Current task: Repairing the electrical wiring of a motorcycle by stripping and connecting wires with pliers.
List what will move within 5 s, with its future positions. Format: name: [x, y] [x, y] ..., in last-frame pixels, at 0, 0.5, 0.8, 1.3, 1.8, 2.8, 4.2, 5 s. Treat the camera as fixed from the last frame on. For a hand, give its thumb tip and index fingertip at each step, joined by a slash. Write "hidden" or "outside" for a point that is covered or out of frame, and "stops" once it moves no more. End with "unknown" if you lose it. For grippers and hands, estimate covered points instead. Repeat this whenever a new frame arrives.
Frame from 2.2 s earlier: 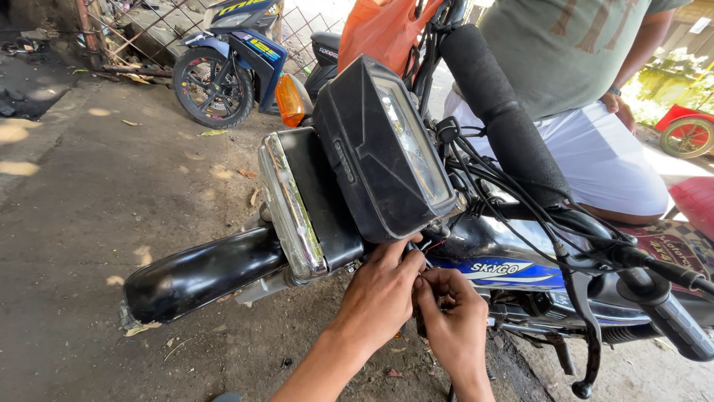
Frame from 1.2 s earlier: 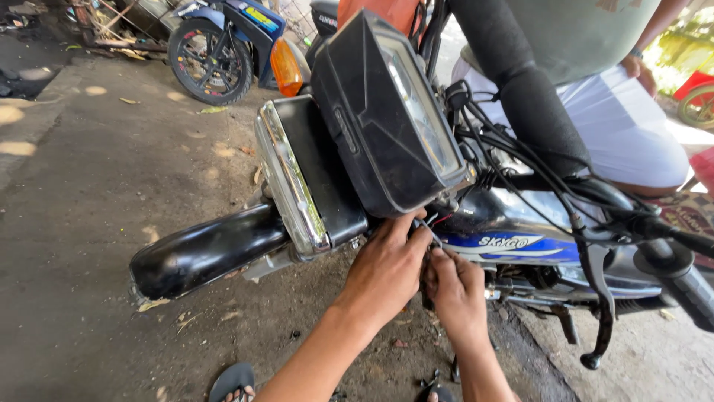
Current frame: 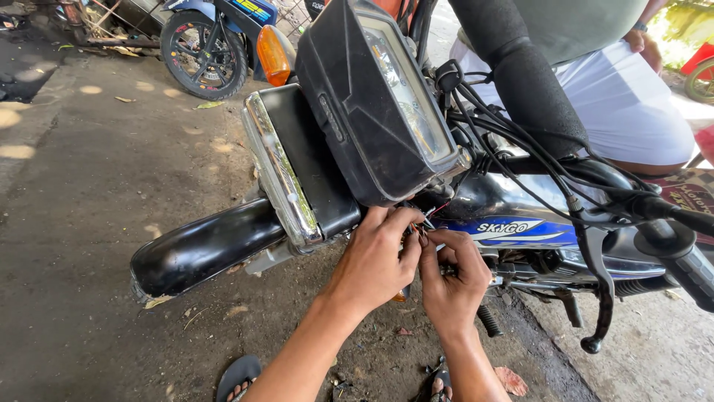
left hand: [416, 236]/[423, 218] [420, 226]/[423, 218] [416, 227]/[426, 210] [407, 241]/[414, 219] [402, 237]/[418, 209] [411, 244]/[420, 211] [407, 239]/[418, 205] [409, 239]/[418, 199]
right hand: [427, 239]/[428, 239] [430, 236]/[431, 230] [439, 232]/[438, 229] [431, 236]/[436, 217] [439, 231]/[429, 213] [428, 216]/[446, 221] [426, 215]/[453, 235] [424, 204]/[454, 224]

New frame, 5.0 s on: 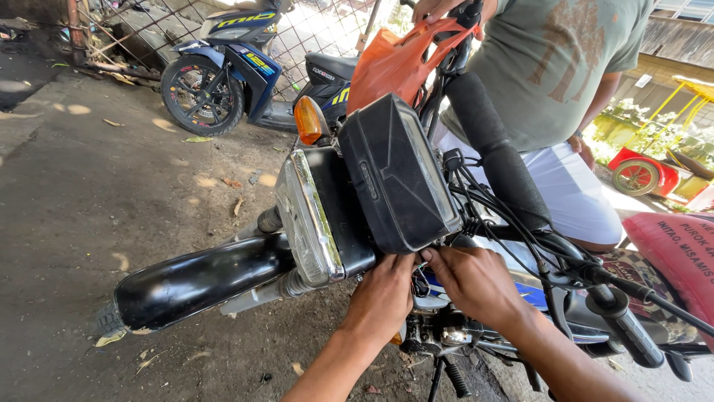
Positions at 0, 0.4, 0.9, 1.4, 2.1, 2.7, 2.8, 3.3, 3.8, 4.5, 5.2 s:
left hand: [407, 287]/[418, 252] [409, 287]/[416, 258] [406, 290]/[416, 264] [406, 288]/[418, 261] [398, 278]/[416, 240] [410, 270]/[417, 243] [408, 270]/[415, 242] [404, 276]/[413, 272] [406, 269]/[416, 264] [422, 278]/[424, 241] [419, 271]/[426, 255]
right hand: [426, 257]/[449, 276] [427, 268]/[428, 264] [429, 264]/[425, 250] [443, 247]/[448, 274] [449, 260]/[451, 251] [427, 275]/[418, 272] [432, 271]/[421, 267] [426, 283]/[415, 276] [418, 274]/[416, 277] [433, 264]/[431, 266] [433, 266]/[429, 274]

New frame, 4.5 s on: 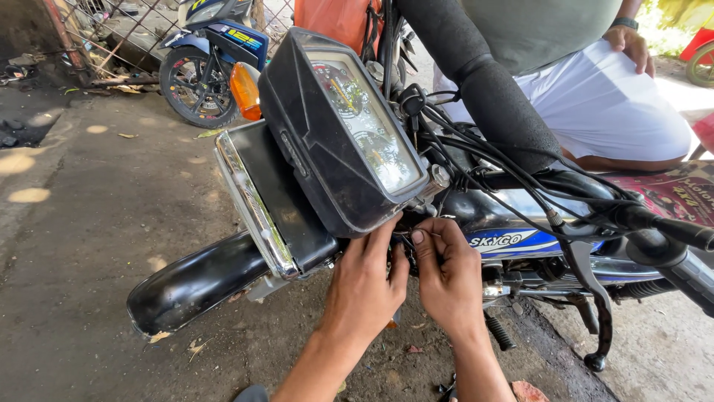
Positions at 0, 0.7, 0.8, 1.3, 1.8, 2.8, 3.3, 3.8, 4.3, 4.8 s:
bundle of multicolored wires: [402, 243] [407, 244] [407, 245] [411, 238] [415, 229] [411, 237] [412, 233] [404, 250] [407, 245] [403, 243]
left hand: [404, 253]/[399, 209] [393, 247]/[401, 226] [396, 243]/[400, 214] [407, 249]/[403, 223] [406, 252]/[404, 227] [405, 233]/[404, 231] [404, 235]/[406, 225] [396, 238]/[391, 203] [396, 250]/[398, 218] [392, 257]/[391, 225]
right hand: [416, 234]/[415, 236] [417, 236]/[414, 245] [417, 235]/[414, 249] [417, 236]/[416, 249] [418, 234]/[417, 250] [412, 246]/[409, 256] [424, 238]/[420, 212] [411, 234]/[400, 227] [414, 229]/[408, 231] [415, 243]/[406, 221]

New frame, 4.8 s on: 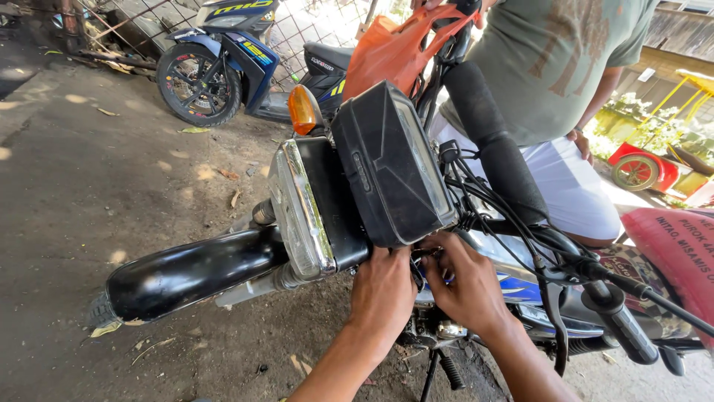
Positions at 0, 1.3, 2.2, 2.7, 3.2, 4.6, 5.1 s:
left hand: [405, 274]/[408, 247] [405, 273]/[405, 242] [404, 270]/[408, 240] [407, 270]/[408, 247] [403, 272]/[408, 240] [404, 272]/[407, 244] [414, 281]/[419, 229]
right hand: [429, 265]/[425, 245] [427, 263]/[418, 247] [422, 259]/[418, 252] [422, 264]/[424, 247] [422, 252]/[436, 263] [420, 257]/[417, 251] [458, 248]/[443, 246]

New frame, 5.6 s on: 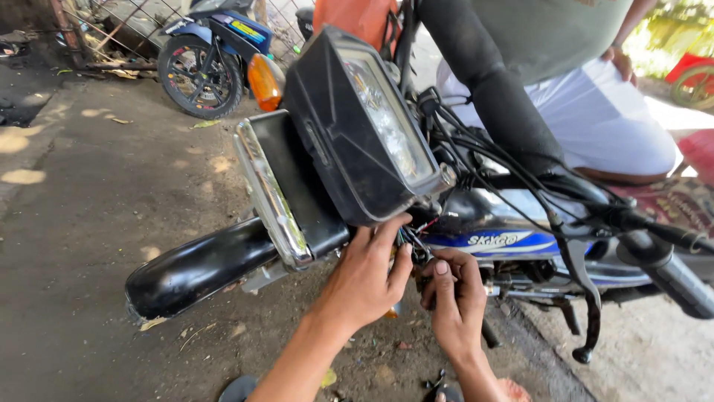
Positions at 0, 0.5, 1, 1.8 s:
bundle of multicolored wires: [413, 246] [428, 249] [423, 245] [422, 249]
left hand: [411, 248]/[412, 216] [416, 255]/[426, 226] [411, 253]/[423, 225] [408, 254]/[418, 228]
right hand: [444, 265]/[436, 257] [437, 265]/[445, 243] [424, 261]/[423, 260] [432, 262]/[445, 244]

